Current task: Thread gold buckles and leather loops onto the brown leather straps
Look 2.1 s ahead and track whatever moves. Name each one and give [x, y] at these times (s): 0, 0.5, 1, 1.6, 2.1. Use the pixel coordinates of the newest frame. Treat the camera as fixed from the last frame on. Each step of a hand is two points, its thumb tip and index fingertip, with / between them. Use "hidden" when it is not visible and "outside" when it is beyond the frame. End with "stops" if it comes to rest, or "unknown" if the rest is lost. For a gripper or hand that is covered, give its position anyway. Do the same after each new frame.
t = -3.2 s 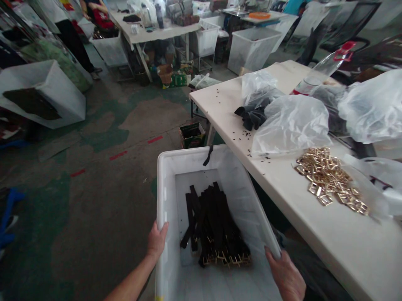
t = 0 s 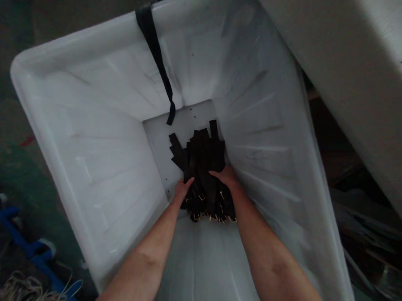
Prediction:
left hand: [193, 178]/[192, 180] [194, 177]/[193, 177] [199, 180]/[197, 175] [198, 178]/[198, 176] [196, 174]/[201, 180]

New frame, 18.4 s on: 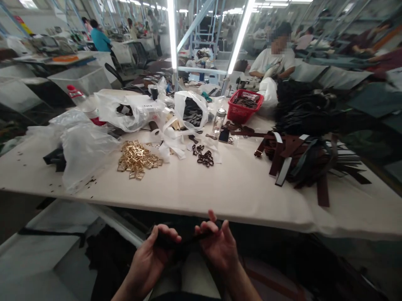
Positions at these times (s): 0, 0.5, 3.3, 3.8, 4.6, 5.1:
long black fabric strip: [183, 243] [221, 183] [186, 176] stops
left hand: [161, 227]/[166, 231] [170, 174]/[174, 174] [119, 209]/[115, 213] [129, 281]/[122, 286] [82, 285]/[77, 292] [102, 265]/[93, 276]
right hand: [226, 221]/[211, 212] [282, 176]/[274, 176] unknown

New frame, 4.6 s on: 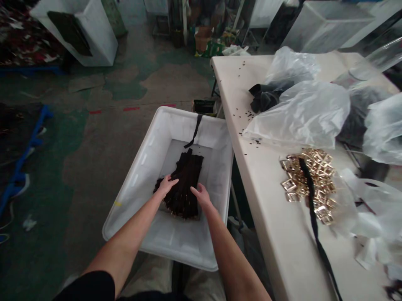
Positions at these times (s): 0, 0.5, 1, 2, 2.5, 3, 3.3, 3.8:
bundle of dark brown buckled straps: [183, 184] [185, 184] [184, 184] [172, 164] [249, 225] hidden outside outside
left hand: [178, 179]/[172, 175] [182, 175]/[174, 170] [183, 176]/[181, 176] [176, 175]/[171, 170] unknown

